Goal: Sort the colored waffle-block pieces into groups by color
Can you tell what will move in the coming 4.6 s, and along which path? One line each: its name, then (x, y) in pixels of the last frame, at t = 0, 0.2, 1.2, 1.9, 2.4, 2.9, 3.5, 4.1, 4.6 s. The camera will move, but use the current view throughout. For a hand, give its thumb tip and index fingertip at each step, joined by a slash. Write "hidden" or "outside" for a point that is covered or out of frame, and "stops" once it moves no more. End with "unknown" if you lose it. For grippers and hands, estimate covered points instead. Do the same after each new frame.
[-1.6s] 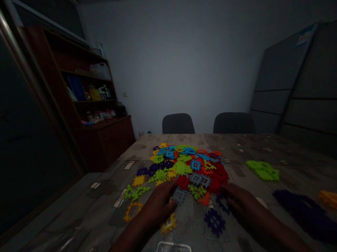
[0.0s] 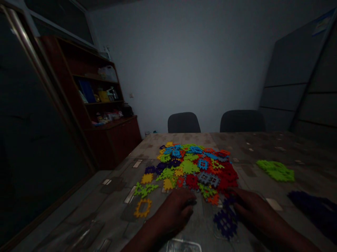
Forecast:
purple open-frame waffle block: (230, 206) (234, 209) (228, 210) (232, 207) (235, 211) (239, 215) stops
purple window waffle block: (225, 223) (225, 223) (225, 223) (225, 223) (225, 223) (223, 229) (220, 236) (220, 238) (222, 241)
purple square waffle block: (173, 164) (173, 164) (180, 167) (183, 178) (182, 179) (195, 197) (218, 228) (218, 230) (221, 233)
left hand: (188, 209)/(196, 202) (184, 201)/(190, 191) (174, 161)/(174, 159) (178, 170)/(180, 168) (177, 189)/(184, 176) unknown
right hand: (237, 205)/(225, 191) (238, 208)/(226, 195) (236, 210)/(222, 194) (235, 207)/(225, 196) (246, 216)/(229, 198) (254, 227)/(233, 204) (255, 232)/(238, 212) (258, 234)/(240, 214) (257, 232)/(238, 211)

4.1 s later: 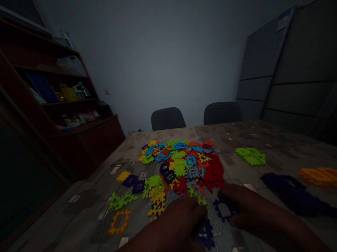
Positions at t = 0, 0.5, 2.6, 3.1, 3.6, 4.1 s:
purple window waffle block: (204, 235) (205, 239) (200, 232) (200, 232) (208, 232) (217, 229)
left hand: outside/(206, 220) (190, 240)/(222, 229) (163, 178)/(169, 178) (179, 201)/(189, 206) (204, 244)/(213, 220) outside/(218, 210)
right hand: (238, 221)/(222, 204) (237, 219)/(220, 202) (229, 212)/(216, 194) stops

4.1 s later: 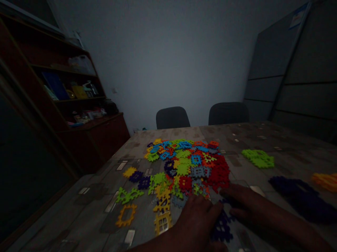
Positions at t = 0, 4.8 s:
purple open-frame waffle block: (227, 208) (232, 212)
purple window waffle block: (221, 230) (208, 235)
left hand: outside/(223, 210) (205, 239)/(207, 221)
right hand: (232, 212)/(219, 195) (267, 227)/(238, 200)

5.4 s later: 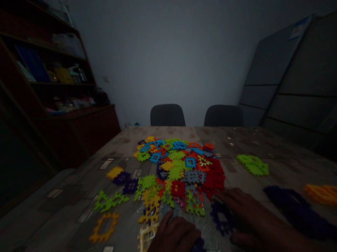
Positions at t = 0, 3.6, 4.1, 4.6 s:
purple open-frame waffle block: (163, 172) (156, 167) (156, 161) (176, 173)
left hand: outside/(199, 235) (157, 172)/(158, 167) (159, 167)/(158, 161) (176, 172)/(169, 169)

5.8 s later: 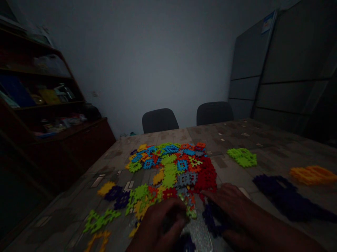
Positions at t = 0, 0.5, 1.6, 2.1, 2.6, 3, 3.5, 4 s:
purple open-frame waffle block: (215, 219) (213, 221) (215, 222) (245, 188) (283, 176) (284, 179) (285, 181) hidden
purple window waffle block: (184, 244) (187, 250) hidden hidden (213, 192) (243, 173) (266, 177) (264, 178)
left hand: (184, 221)/(186, 214) outside/(188, 233) unknown
right hand: (233, 230)/(203, 194) (232, 237)/(199, 199) (235, 243)/(198, 198) (258, 206)/(225, 166) (293, 188)/(262, 157) (297, 193)/(258, 162) (298, 184)/(270, 165) (296, 183)/(271, 169)

